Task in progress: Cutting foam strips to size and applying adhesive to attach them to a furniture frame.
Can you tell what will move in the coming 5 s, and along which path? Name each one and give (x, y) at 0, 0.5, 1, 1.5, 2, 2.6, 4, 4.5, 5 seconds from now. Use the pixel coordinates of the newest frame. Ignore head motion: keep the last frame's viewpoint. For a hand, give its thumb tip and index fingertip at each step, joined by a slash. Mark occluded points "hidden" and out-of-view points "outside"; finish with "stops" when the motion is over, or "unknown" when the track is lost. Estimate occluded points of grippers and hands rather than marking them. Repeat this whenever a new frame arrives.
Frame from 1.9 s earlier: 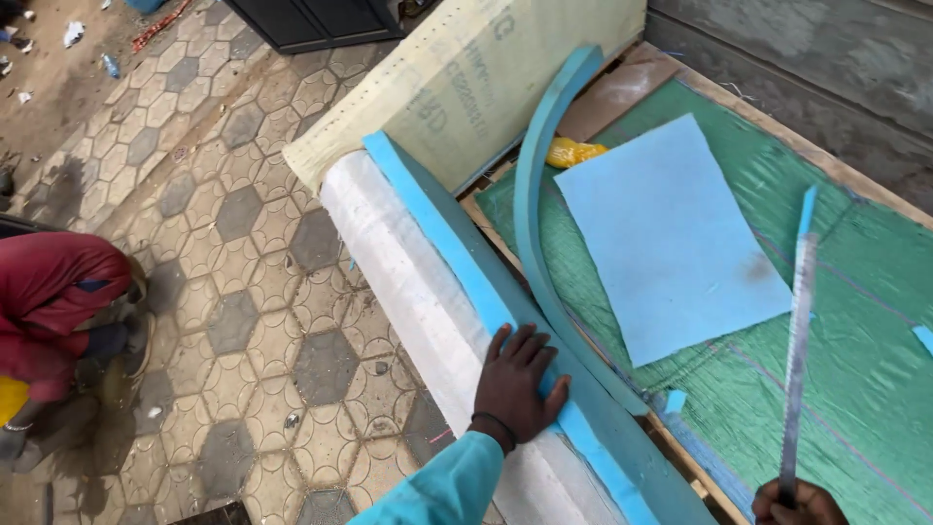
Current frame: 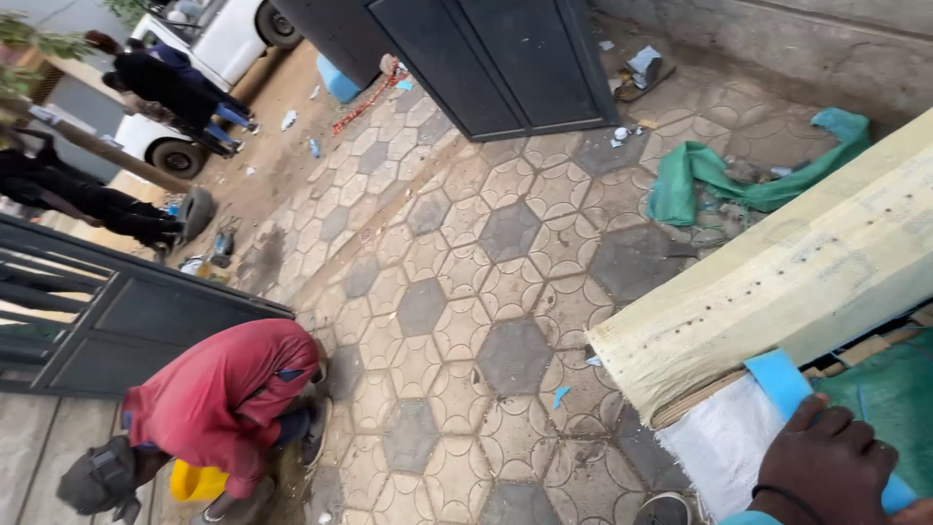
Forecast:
left hand: outside/(881, 467) (912, 498)/(894, 477) (883, 451)/(864, 429) (849, 430)/(835, 396) outside (932, 476)/(878, 454) outside outside outside
right hand: (848, 429)/(831, 418) outside outside outside outside outside outside outside outside

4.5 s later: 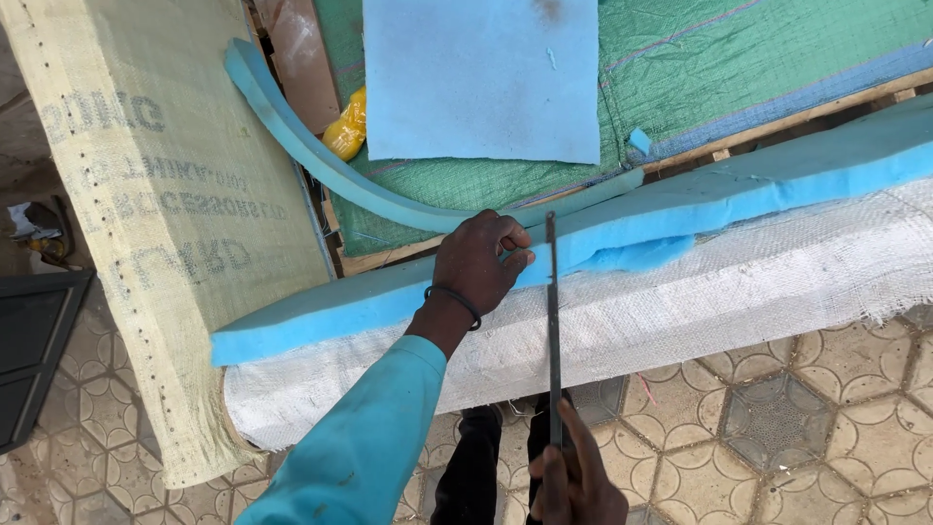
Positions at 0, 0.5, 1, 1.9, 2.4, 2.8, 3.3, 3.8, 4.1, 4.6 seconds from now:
hacksaw blade: (554, 332) (518, 367) (483, 388) (437, 390) (418, 393) (392, 392) (370, 413) (332, 411) (306, 410) (344, 373)
long thin blue foam offcut: hidden (528, 267) (518, 265) (499, 270) (485, 289) (458, 297) (447, 304) (443, 303) (424, 310) (408, 312)
left hand: (525, 260)/(523, 253) (515, 260)/(510, 265) (500, 251)/(497, 254) (448, 278)/(443, 284) (412, 290)/(411, 277) (339, 318)/(340, 310) (336, 316)/(335, 317) (275, 345)/(270, 332) (272, 351)/(250, 333) (266, 351)/(227, 330)
right hand: (555, 446)/(560, 399) (516, 468)/(526, 428) (483, 492)/(494, 454) (437, 494)/(450, 459) (416, 492)/(432, 452) (389, 488)/(406, 446) (368, 505)/(386, 470) unknown

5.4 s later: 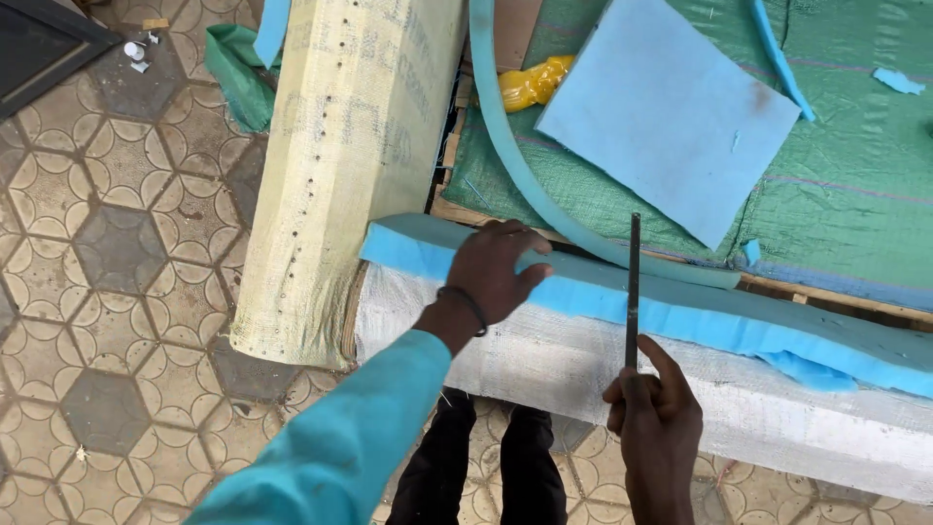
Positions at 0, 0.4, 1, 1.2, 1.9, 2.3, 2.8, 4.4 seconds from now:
hacksaw blade: (633, 299) (607, 341) (571, 291) (546, 366) (544, 267) (525, 316) (486, 306) (408, 249)
narrow blue foam sliver: hidden hidden hidden (602, 272) (551, 243) (535, 254) (541, 260) (504, 214)
left hand: (549, 264)/(544, 248) (581, 277)/(584, 283) (569, 269)/(570, 276) (578, 260)/(579, 266) (522, 259)/(525, 262) (519, 258)/(520, 261) (523, 251)/(525, 257) (407, 234)/(412, 238)
right hand: (630, 376)/(636, 338) (604, 419)/(611, 385) (574, 363)/(573, 331) (549, 453)/(559, 409) (549, 340)/(551, 305) (524, 372)/(531, 336) (489, 355)/(493, 317) (399, 317)/(415, 281)

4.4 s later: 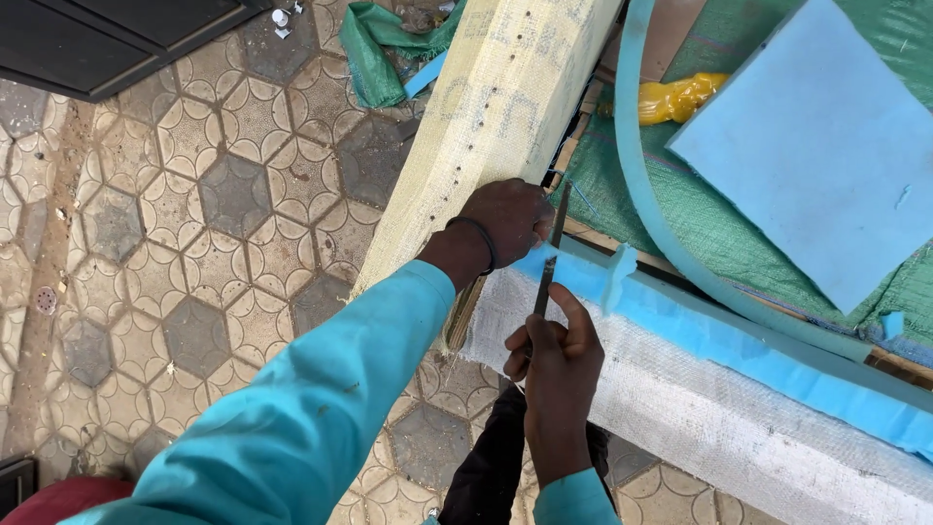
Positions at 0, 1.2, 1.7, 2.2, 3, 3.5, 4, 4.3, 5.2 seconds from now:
hacksaw blade: (551, 260) (833, 453) outside outside outside outside outside outside outside
yellow glue bottle: (675, 99) (675, 99) (675, 99) (675, 99) (675, 99) (675, 99) (690, 111) (698, 103) outside
long curved blue foam strip: (644, 204) (644, 204) (644, 204) (644, 204) (644, 204) (644, 204) (644, 204) (644, 204) (858, 143)
square light blue foam sheet: (824, 153) (824, 153) (824, 153) (824, 153) (824, 153) (820, 165) (810, 193) stops
small blue foam scrap: hidden (597, 169) (565, 189) stops
left hand: (532, 240)/(536, 245) (618, 171)/(638, 165) outside outside (566, 22)/(516, 32) (578, 29)/outside (568, 25)/outside (571, 29)/outside (572, 23)/outside
right hand: (532, 327)/(547, 292) outside outside outside (703, 214)/(679, 213) (673, 106)/(675, 130) (664, 115)/(658, 127) (691, 99)/(680, 117) outside

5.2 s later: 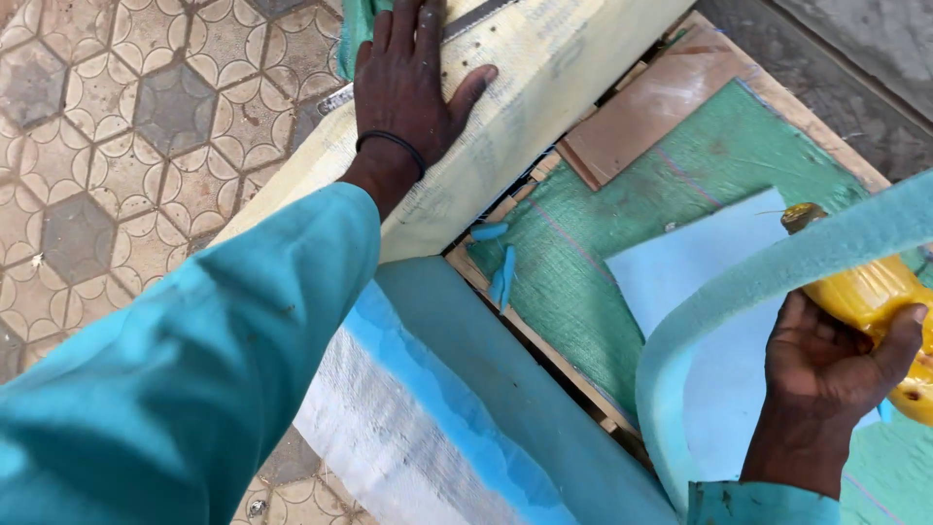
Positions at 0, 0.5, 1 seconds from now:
hacksaw blade: (469, 19) (890, 265) hidden
yellow glue bottle: (875, 303) (872, 463) outside
long curved blue foam strip: (722, 296) (844, 331) (749, 361)
left hand: (495, 63)/outside (912, 427)/(840, 270) (656, 191)/(563, 133)
right hand: (914, 311)/(889, 269) (904, 451)/(850, 390) outside

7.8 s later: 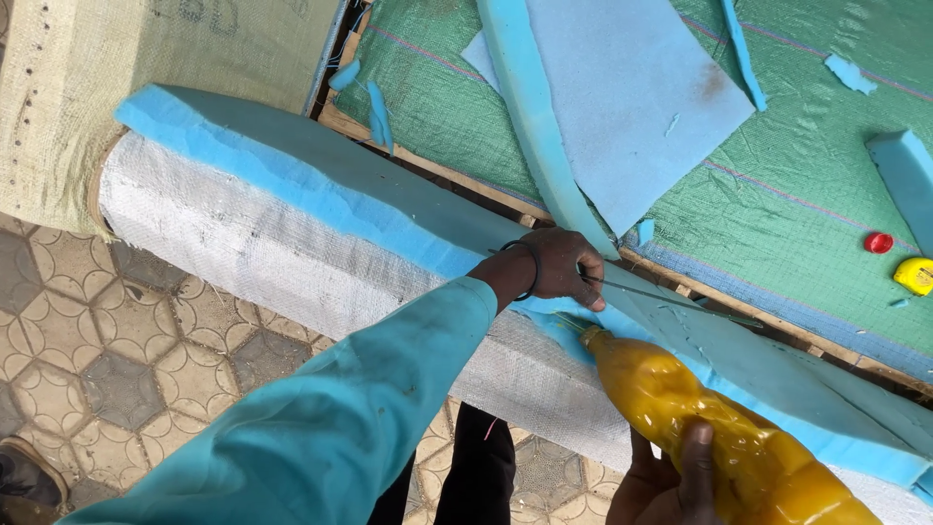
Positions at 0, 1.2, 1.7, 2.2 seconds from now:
hacksaw blade: (641, 293) (693, 350) (695, 329) (686, 328)
yellow glue bottle: (722, 445) hidden hidden outside
left hand: (601, 309)/(594, 298) (656, 347)/(641, 330) (658, 315)/(640, 313) (652, 327)/(641, 318)

